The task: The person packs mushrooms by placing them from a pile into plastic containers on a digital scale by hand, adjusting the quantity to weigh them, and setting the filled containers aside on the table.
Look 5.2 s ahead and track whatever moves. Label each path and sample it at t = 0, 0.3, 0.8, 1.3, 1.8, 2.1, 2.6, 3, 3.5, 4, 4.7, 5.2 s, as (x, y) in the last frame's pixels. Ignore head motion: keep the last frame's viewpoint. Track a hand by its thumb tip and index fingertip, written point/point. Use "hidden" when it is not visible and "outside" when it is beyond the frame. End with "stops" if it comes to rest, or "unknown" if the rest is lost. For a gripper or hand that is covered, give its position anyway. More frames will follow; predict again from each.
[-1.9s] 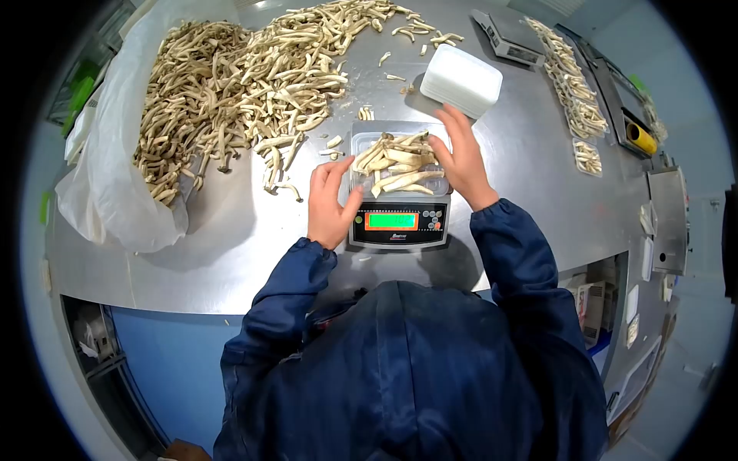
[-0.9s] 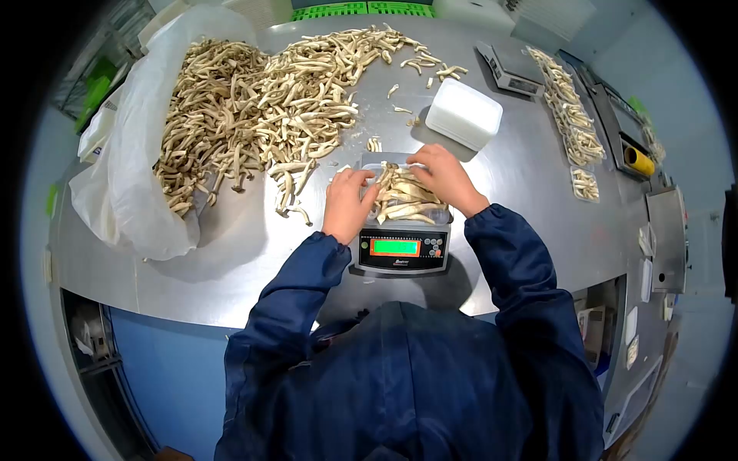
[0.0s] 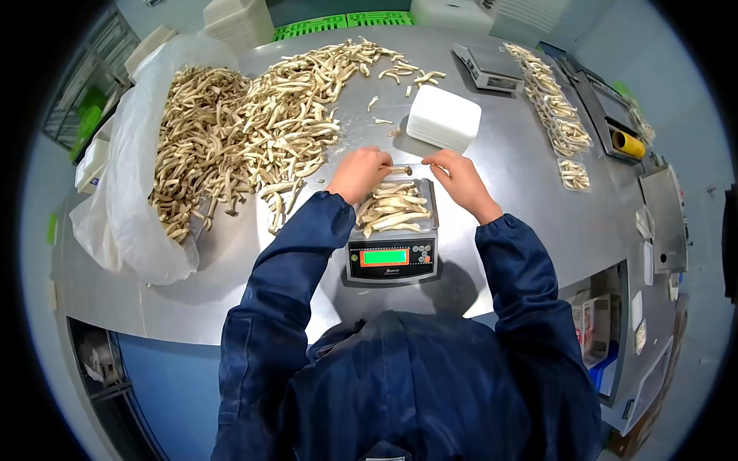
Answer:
clear plastic tray of mushrooms: (392, 209) (394, 214) (392, 216) (391, 219) (388, 225) stops
brown-capped mushroom: (397, 169) (395, 186) (384, 190) (377, 188) (361, 186) (365, 195) (368, 196) (370, 199) stops
left hand: (387, 170)/(388, 168) (382, 187)/(387, 182) (367, 186)/(373, 177) (358, 202)/(362, 169) (354, 193)/(354, 175) (352, 195)/(347, 191) (351, 205)/(345, 189) (376, 240)/(354, 194) (372, 259)/(351, 198) (370, 255)/(359, 211) (367, 245)/(359, 244) (361, 251)/(357, 236)
right hand: (433, 168)/(426, 163) (428, 173)/(421, 169) (402, 191)/(397, 185) (401, 190)/(399, 187) (383, 190)/(377, 182) (385, 192)/(383, 184) (388, 196)/(385, 186) (377, 220)/(370, 193) (428, 240)/(433, 232) (419, 232)/(422, 224) (419, 248)/(423, 242) (435, 234)/(437, 223)

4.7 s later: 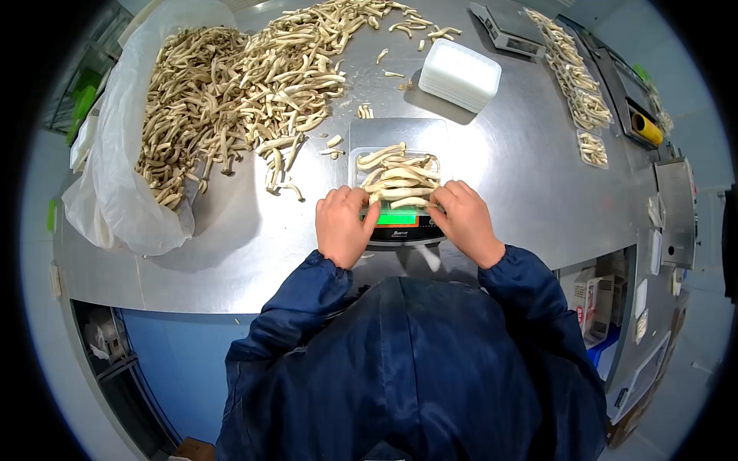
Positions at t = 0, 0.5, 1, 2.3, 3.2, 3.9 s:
long pale mushroom: (405, 192) (412, 203) (422, 226) (404, 275) (440, 178) (427, 163)
left hand: (375, 204)/(365, 203) (367, 211)/(363, 194) (375, 203)/(369, 197) (385, 280)/(393, 267) (356, 260)/(360, 243) (365, 164)/(358, 132)
right hand: (432, 211)/(437, 204) (451, 196)/(454, 184) (443, 206)/(444, 195) (420, 283)/(417, 270) (435, 178)/(432, 166) (442, 177)/(446, 170)

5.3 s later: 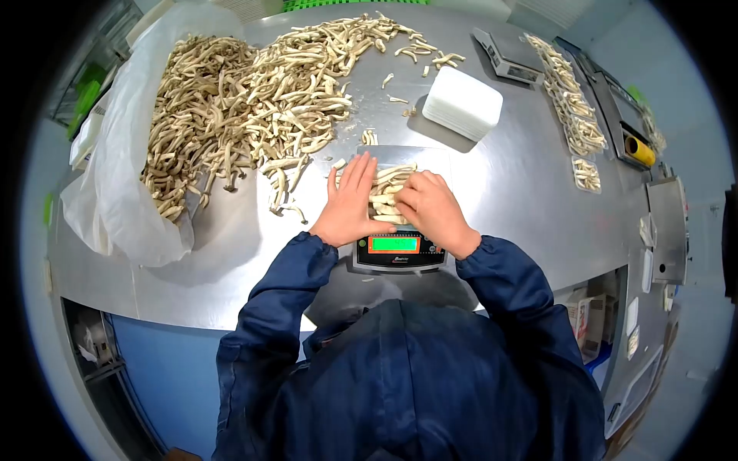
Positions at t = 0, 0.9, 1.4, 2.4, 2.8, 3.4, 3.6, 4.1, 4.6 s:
clear plastic tray of mushrooms: (392, 197) (395, 197) (400, 198) (400, 198) (400, 198) (391, 201) (389, 200) (401, 198) (414, 200)
left hand: (392, 231)/(371, 160) (400, 233)/(380, 164) (351, 219)/(321, 176) (398, 194)/(397, 170) (387, 187)/(383, 177) (389, 234)/(370, 167) (389, 235)/(368, 168) (353, 239)/(324, 197) (378, 234)/(344, 191)
right hand: (401, 205)/(401, 198) (400, 210)/(403, 171) (450, 171)/(450, 163) (410, 170)/(409, 168) (423, 179)/(421, 175) (389, 209)/(393, 170) (391, 210)/(394, 167) (464, 163)/(459, 159) (454, 186)/(449, 182)

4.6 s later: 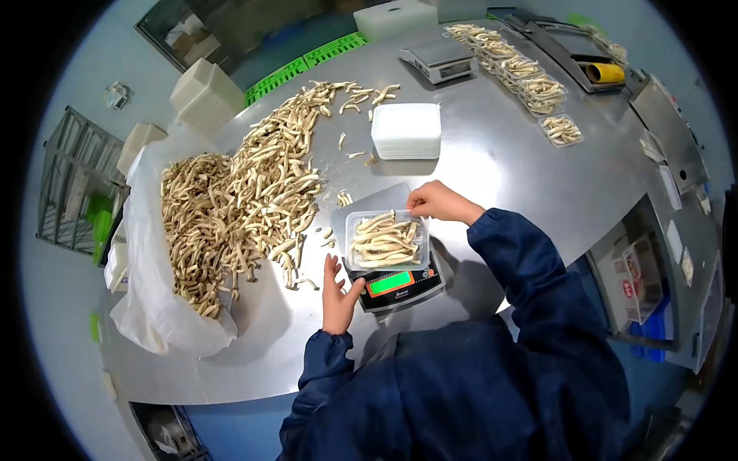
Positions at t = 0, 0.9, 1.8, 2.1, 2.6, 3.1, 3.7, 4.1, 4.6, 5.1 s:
clear plastic tray of mushrooms: (386, 240) (587, 151) (562, 128) stops
clear plastic tray: hidden hidden (405, 128) (408, 127) (410, 126) (407, 125) (382, 226) stops
left hand: (364, 280)/(327, 255) (316, 292)/(292, 281) (314, 308)/(289, 294) (303, 322)/(277, 309) (293, 339)/(271, 330) (298, 339)/(277, 329) (299, 328)/(278, 314) (309, 324)/(290, 307) (312, 318)/(296, 300) (317, 309)/(280, 298)
right hand: (414, 213)/(411, 211) (589, 176)/(590, 173) (528, 125)/(525, 125) (415, 137)/(419, 133) (414, 134)/(421, 134) (410, 134)/(416, 132) (397, 252)/(393, 243) (445, 250)/(439, 223) (429, 272)/(429, 244) (445, 227)/(442, 204)

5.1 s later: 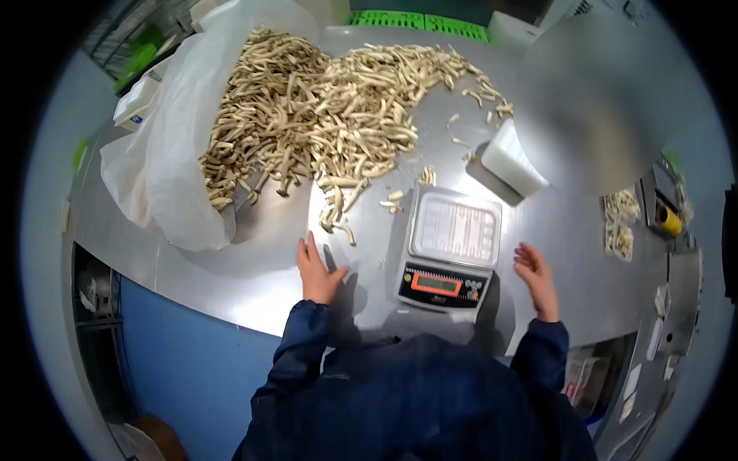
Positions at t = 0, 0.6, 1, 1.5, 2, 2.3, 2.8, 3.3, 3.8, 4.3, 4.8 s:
handful of mushrooms: hidden (383, 146) (373, 157) (359, 140) (399, 130) (457, 167) (442, 200) (463, 228) stops
left hand: (344, 266)/(312, 234) (341, 177)/(313, 157) (347, 154)/(341, 145) (343, 155)/(330, 136) (338, 176)/(320, 156) (363, 187)/(367, 174) (412, 187)/(424, 176) (417, 189)/(430, 180) (346, 234)/(351, 221) (466, 182)/(445, 166) (466, 194)/(454, 170)
right hand: (515, 267)/(520, 244) (394, 137)/(403, 119) (345, 138)/(349, 149) (330, 127)/(336, 130) (369, 116)/(365, 127) (454, 195)/(445, 178) (457, 220)/(460, 200) (484, 235)/(481, 197) (543, 244)/(533, 241) (500, 253)/(499, 240) (503, 257)/(501, 250)

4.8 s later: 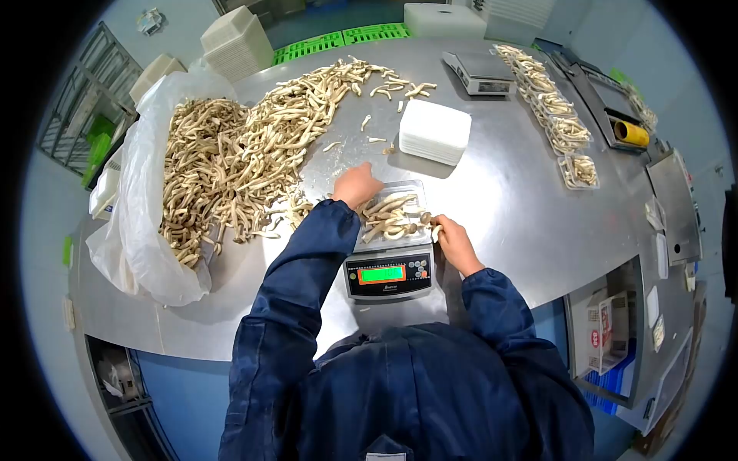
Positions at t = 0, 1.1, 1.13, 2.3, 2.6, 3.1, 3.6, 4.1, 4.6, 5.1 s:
small mushroom piece: hidden (334, 214) (331, 214) (324, 251) (298, 261) (283, 223) hidden hidden hidden hidden
pale mushroom: hidden hidden hidden hidden hidden hidden (398, 214) (379, 215) (386, 216) (456, 199)
left hand: (380, 184)/(366, 167) (328, 196)/(341, 182) (323, 199)/(335, 186) (320, 240)/(334, 228) (291, 252)/(299, 248) (289, 224)/(283, 218) (303, 226)/(302, 216) (309, 226)/(307, 217) (307, 226)/(306, 217) (316, 216)/(315, 209)
right hand: (439, 229)/(435, 223) (346, 197)/(345, 190) (359, 192)/(359, 185) (392, 224)/(396, 213) (466, 225)/(464, 224) (458, 233)/(455, 232) (413, 218)/(413, 212) (393, 228)/(393, 223) (395, 218)/(399, 216) (452, 201)/(454, 204)

